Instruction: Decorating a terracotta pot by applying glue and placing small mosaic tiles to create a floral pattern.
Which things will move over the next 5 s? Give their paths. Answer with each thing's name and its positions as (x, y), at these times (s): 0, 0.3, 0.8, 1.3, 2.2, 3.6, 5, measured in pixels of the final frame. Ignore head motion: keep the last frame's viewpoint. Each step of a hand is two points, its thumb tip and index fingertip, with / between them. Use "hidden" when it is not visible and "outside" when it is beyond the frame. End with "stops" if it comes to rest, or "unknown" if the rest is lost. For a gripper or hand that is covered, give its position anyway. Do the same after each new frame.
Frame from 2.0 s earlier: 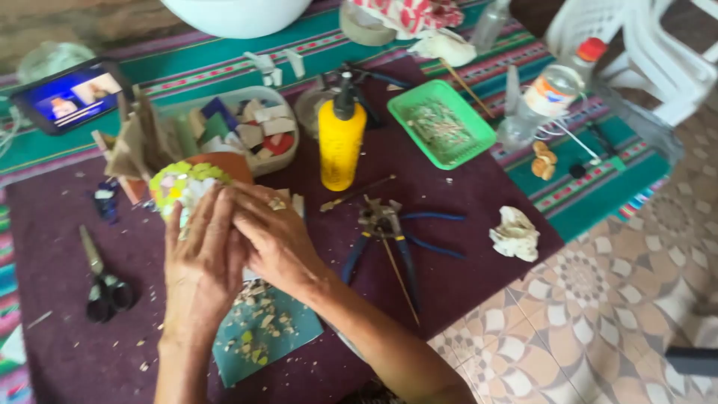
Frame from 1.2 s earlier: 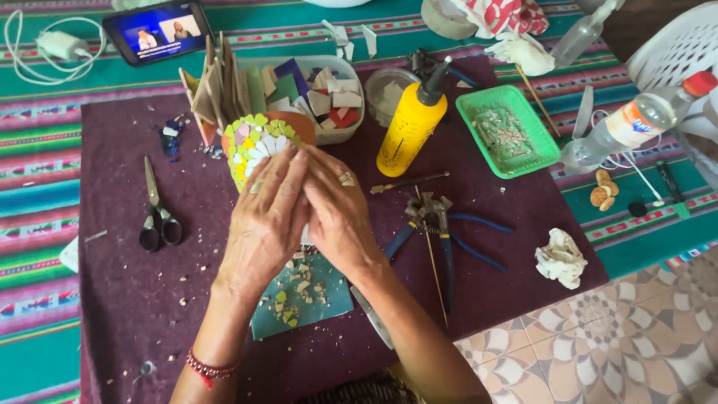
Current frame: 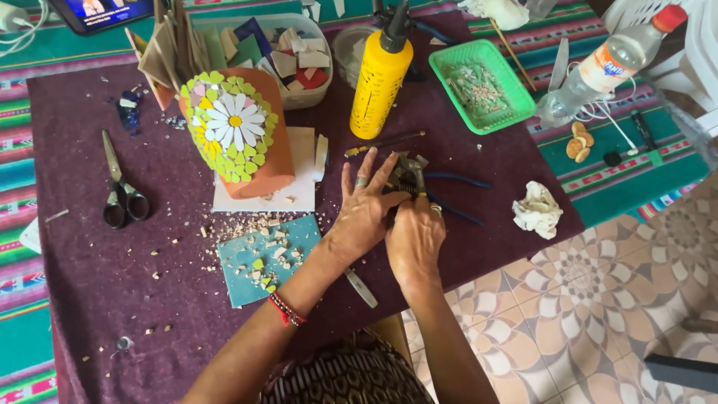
metal tweezers: (359, 286) (359, 286) (359, 286) (352, 283) hidden (296, 68) (297, 76)
thin wooden skewer: (415, 258) (416, 267) (404, 239) (361, 178) (350, 208) (288, 223) (288, 223)
left hand: (384, 218)/(409, 199) (401, 213)/(405, 206) (405, 212)/(404, 212) (296, 213)/(316, 201) (308, 224)/(298, 190) (261, 132)/(254, 103) (298, 153)/(251, 112)
right hand: (403, 219)/(401, 216) (400, 215)/(404, 207) (399, 211)/(398, 210) (337, 270)/(343, 255) (319, 221)/(305, 216) (273, 81)/(273, 76) (275, 87)/(279, 83)

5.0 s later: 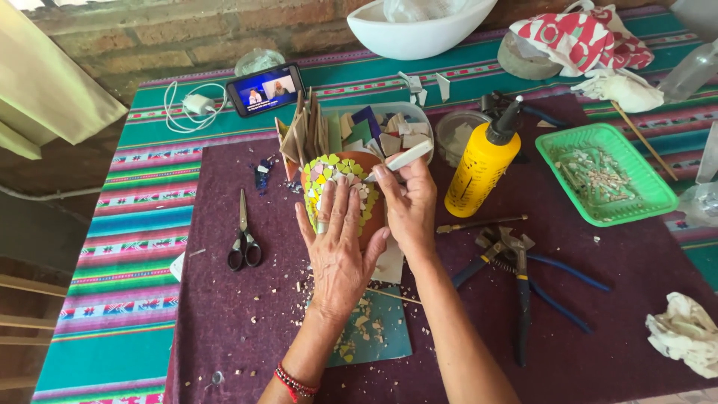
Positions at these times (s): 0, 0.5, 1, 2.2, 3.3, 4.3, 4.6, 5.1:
metal tweezers: (402, 159) (398, 151) (399, 149) (393, 169) (417, 165) (408, 162) (411, 153) (407, 159)
left hand: (393, 229)/(357, 188) (392, 229)/(357, 188) (392, 228)/(361, 190) (394, 232)/(362, 193) (399, 236)/(363, 191) (403, 237)/(371, 194) (413, 232)/(383, 198) (390, 227)/(375, 199)
right hand: (381, 167)/(385, 163) (377, 162)/(385, 142) (377, 164)/(389, 140) (361, 187)/(364, 167) (374, 177)/(384, 171) (377, 177)/(379, 173) (380, 173)/(388, 165) (380, 177)/(390, 166)

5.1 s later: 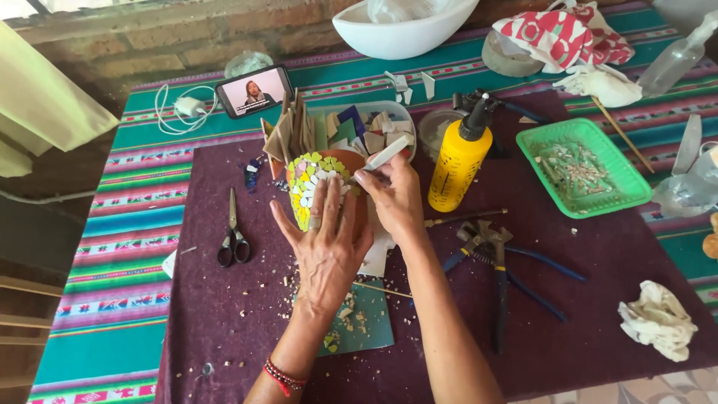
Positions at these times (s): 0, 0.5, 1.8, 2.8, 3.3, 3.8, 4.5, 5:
metal tweezers: (385, 155) (376, 152) (390, 165) (364, 161) (380, 156) (342, 133) (325, 125) (326, 128)
left hand: (368, 221)/(353, 193) (365, 221)/(353, 194) (368, 220)/(349, 194) (366, 223)/(313, 183) (370, 223)/(290, 187) (352, 227)/(277, 180) (334, 217)/(271, 156) (336, 220)/(268, 157)
right hand: (359, 173)/(369, 163) (354, 173)/(356, 163) (359, 178)/(380, 159) (356, 178)/(355, 184) (369, 173)/(357, 179) (322, 145)/(319, 142) (306, 140)/(311, 129) (310, 142)/(313, 134)

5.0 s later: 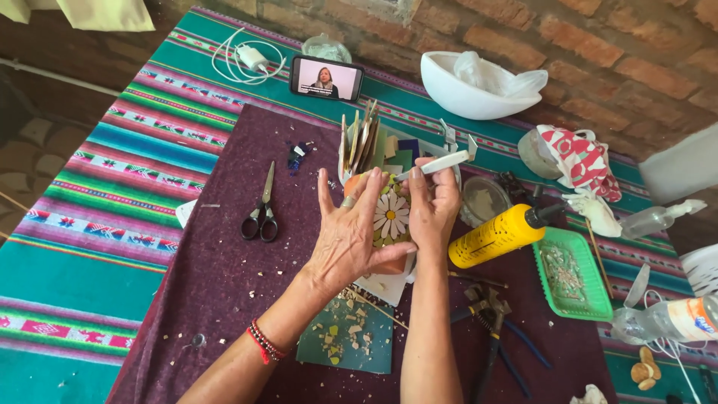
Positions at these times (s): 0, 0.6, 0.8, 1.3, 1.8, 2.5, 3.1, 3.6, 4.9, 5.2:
metal tweezers: (435, 165) (441, 165) (443, 167) (450, 188) (407, 261) (458, 208) (448, 214) (454, 221) (414, 249) (406, 256)
left hand: (417, 252)/(377, 168) (421, 253)/(403, 168) (413, 249)/(391, 175) (416, 267)/(384, 182) (411, 293)/(357, 216) (413, 309)/(388, 226) (422, 299)/(394, 215) (427, 281)/(398, 194) (418, 296)/(395, 211) (416, 313)/(388, 209)
right hand: (416, 170)/(416, 163) (421, 170)/(420, 163) (425, 168)/(421, 162) (429, 181)/(425, 174) (391, 233)/(392, 216) (436, 203)/(448, 198) (427, 204)/(439, 201) (431, 210)/(444, 206) (398, 244)/(417, 210) (392, 256)/(415, 215)

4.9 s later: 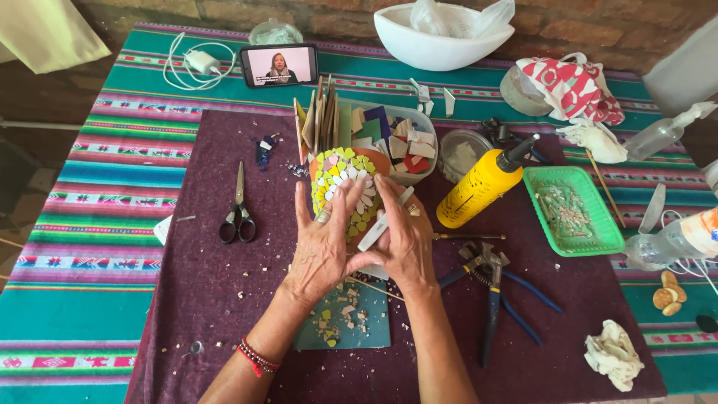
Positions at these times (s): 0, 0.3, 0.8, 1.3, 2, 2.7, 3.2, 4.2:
yellow glue bottle with black nozzle: (481, 185) (481, 185) (481, 185) (481, 185) (481, 185) (478, 155) (476, 189) (460, 90)
metal tweezers: (385, 219) (375, 228) (376, 234) (394, 240) (389, 248) (385, 254) stops
left hand: (392, 266)/(345, 185) (391, 283)/(340, 184) (391, 286)/(344, 185) (386, 290)/(357, 186) (449, 228)/(459, 183) (506, 175)/(450, 124) (436, 178)/(433, 168) (414, 178)/(401, 104)
right hand: (366, 218)/(377, 179) (360, 231)/(374, 185) (368, 242)/(385, 193) (393, 217)/(392, 184) (440, 230)/(462, 202) (474, 209)/(490, 197) (445, 170)/(484, 151) (400, 124)/(445, 102)

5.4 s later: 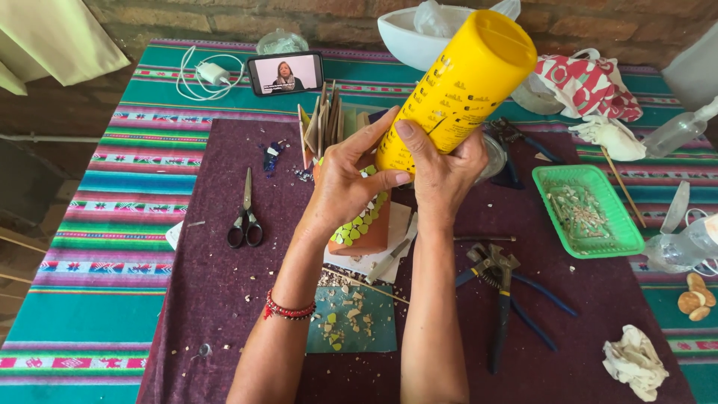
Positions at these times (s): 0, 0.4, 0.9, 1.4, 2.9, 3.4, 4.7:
yellow glue bottle with black nozzle: (454, 95) (455, 97) (460, 98) (458, 100) (508, 181) (442, 245) (443, 243)
left hand: (411, 177)/(395, 111) (410, 178)/(395, 113) (412, 178)/(399, 112) (410, 176)/(397, 111) (424, 192)/(430, 136) (437, 190)/(466, 174) (336, 300)/(341, 324)
right hand: (400, 122)/(435, 111) (402, 123)/(436, 116) (407, 125)/(443, 118) (404, 125)/(439, 116) (526, 168)/(468, 119) (441, 223)/(439, 141) (452, 221)/(510, 216)

